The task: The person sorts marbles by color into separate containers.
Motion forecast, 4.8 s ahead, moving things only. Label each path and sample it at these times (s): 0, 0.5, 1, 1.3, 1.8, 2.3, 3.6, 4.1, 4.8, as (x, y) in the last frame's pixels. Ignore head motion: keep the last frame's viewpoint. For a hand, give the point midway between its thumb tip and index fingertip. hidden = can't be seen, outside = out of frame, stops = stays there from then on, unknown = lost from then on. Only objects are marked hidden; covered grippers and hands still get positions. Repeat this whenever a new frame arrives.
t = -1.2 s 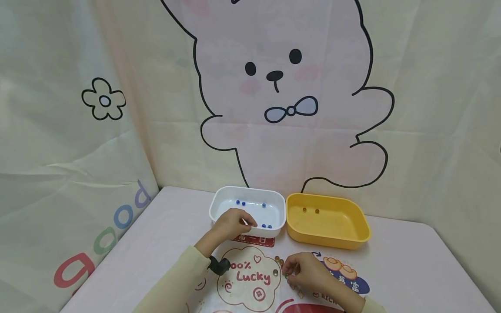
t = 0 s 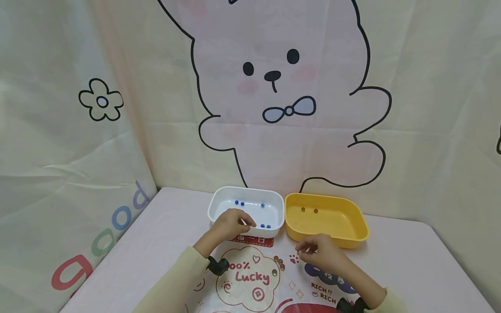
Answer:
brown glass marble: (299, 253) (305, 239) (311, 225) (316, 218) (317, 215) (318, 216) (320, 219) hidden hidden
right hand: (301, 256) (307, 242) (315, 227) (319, 221) (320, 217) (321, 217) (322, 221) (322, 221) (313, 225)

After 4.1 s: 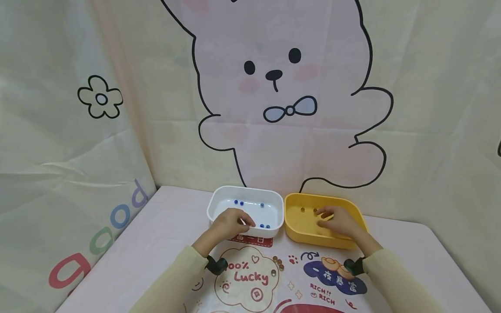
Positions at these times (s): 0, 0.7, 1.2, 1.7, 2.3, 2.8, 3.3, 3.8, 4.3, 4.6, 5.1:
brown glass marble: (282, 267) (282, 267) (282, 267) (282, 267) (281, 267) (281, 268) (282, 269) (282, 270) (289, 261) (293, 255) (302, 241)
right hand: (321, 221) (313, 226) (299, 239) (289, 258) (283, 273) (282, 275) (284, 276) (285, 273) (290, 265) (295, 258) (305, 243)

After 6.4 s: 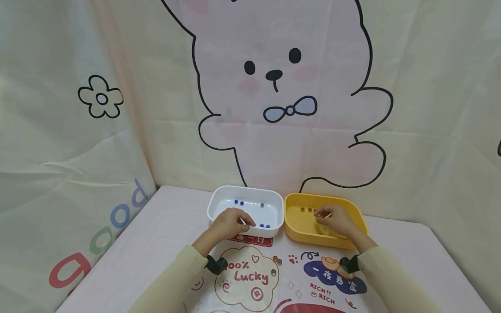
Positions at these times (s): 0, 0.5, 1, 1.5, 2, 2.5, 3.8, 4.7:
brown glass marble: (317, 217) (317, 217) (300, 214) stops
right hand: (320, 220) (322, 222) (321, 223) (322, 222) (321, 220) (313, 227) (288, 256) (281, 265)

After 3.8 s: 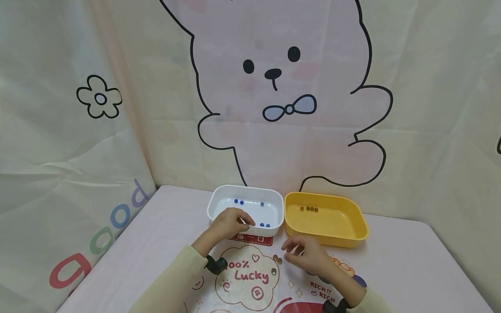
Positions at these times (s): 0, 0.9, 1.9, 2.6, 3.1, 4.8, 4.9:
brown glass marble: (279, 261) (279, 260) (278, 262) (278, 261) (282, 252) (308, 209) (308, 209)
right hand: (288, 255) (281, 264) (281, 268) (282, 266) (285, 256) (311, 211) (312, 210)

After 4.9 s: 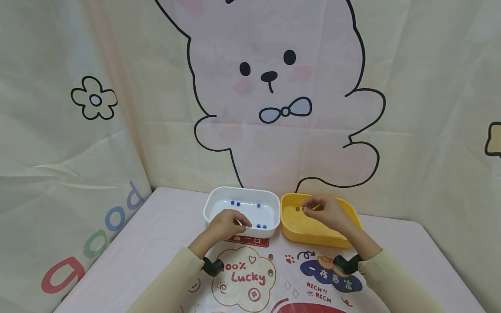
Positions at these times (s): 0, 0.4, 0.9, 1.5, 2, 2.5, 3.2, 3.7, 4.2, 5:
brown glass marble: (305, 210) (308, 209) (311, 212) (312, 216) (312, 220) (313, 221) hidden hidden hidden (317, 211)
right hand: (308, 211) (312, 209) (314, 212) (315, 216) (316, 219) (315, 220) (316, 220) (316, 218) (306, 226) (284, 248)

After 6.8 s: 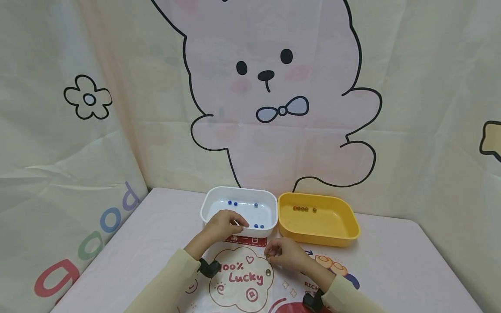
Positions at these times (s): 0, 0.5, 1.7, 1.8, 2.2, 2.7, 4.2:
brown glass marble: (267, 256) (268, 256) (279, 241) (282, 238) (288, 227) (297, 217) (303, 221)
right hand: (269, 261) (270, 260) (281, 245) (283, 241) (292, 229) (299, 219) (306, 222)

